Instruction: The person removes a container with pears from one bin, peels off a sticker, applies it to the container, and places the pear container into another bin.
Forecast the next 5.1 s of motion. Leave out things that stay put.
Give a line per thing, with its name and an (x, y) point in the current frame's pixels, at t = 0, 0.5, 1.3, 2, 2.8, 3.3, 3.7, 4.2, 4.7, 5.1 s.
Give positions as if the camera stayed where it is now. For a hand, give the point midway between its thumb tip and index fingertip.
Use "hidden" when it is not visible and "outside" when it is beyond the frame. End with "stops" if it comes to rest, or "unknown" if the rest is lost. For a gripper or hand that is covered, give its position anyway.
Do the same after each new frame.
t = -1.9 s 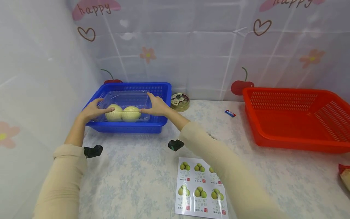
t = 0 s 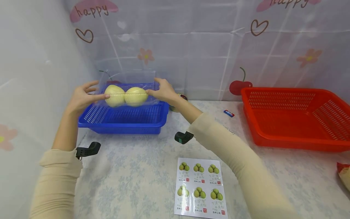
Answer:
clear plastic container with pears: (127, 89) (138, 85) (163, 86) (191, 92) (207, 103) (207, 112) (206, 120) (202, 126) stops
left hand: (105, 88) (117, 83) (141, 86) (165, 93) (181, 104) (184, 114) (184, 122) (184, 129) (184, 131) (185, 133)
right hand: (152, 84) (166, 81) (193, 82) (222, 92) (237, 103) (238, 112) (236, 119) (231, 125) stops

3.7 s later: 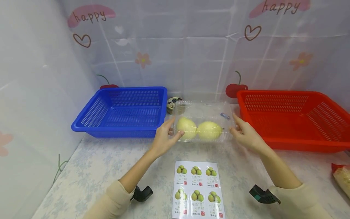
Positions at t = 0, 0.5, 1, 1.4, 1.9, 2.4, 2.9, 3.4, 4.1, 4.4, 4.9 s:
clear plastic container with pears: (202, 122) (199, 128) stops
left hand: (181, 124) (181, 131) (181, 133) (182, 135) (177, 139) (190, 153) (198, 168) (199, 171) (200, 171) (200, 172) (204, 168)
right hand: (232, 121) (227, 127) (226, 127) (226, 128) (227, 136) (219, 156) (209, 168) (209, 169) (209, 169) (209, 167) (209, 165)

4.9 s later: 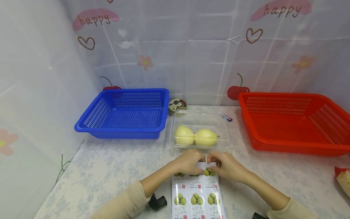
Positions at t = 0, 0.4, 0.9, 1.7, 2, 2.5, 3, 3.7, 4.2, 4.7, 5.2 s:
pear label sticker: (211, 179) (208, 176) (207, 174) (206, 174) (205, 175) (206, 175) (204, 167) (207, 159) (206, 149) (203, 136) (202, 125)
left hand: (205, 170) (204, 166) (202, 162) (201, 162) (201, 162) (201, 161) (203, 162) (204, 150) (202, 142) (199, 129) (198, 118)
right hand: (210, 167) (207, 164) (207, 164) (208, 167) (210, 168) (211, 170) (212, 166) (213, 152) (212, 143) (210, 131) (207, 119)

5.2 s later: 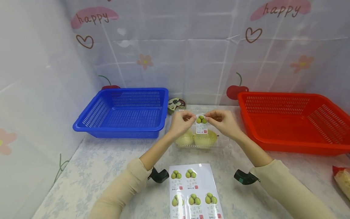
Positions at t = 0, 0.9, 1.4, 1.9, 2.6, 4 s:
left hand: (197, 118) (196, 117) (196, 117) (196, 118) (197, 119) (199, 129)
right hand: (206, 118) (205, 117) (205, 117) (206, 117) (206, 120) (205, 130)

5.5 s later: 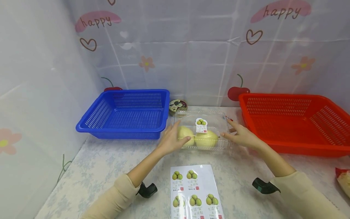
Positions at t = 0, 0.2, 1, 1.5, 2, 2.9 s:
clear plastic container with pears: (201, 131) (201, 131) (206, 118) (218, 103) (235, 95) hidden
pear label sticker: (201, 125) (201, 125) (207, 111) (217, 95) (234, 88) hidden
left hand: (186, 128) (186, 130) (188, 121) (196, 106) (212, 98) unknown
right hand: (225, 128) (226, 127) (234, 112) (246, 95) (264, 87) unknown

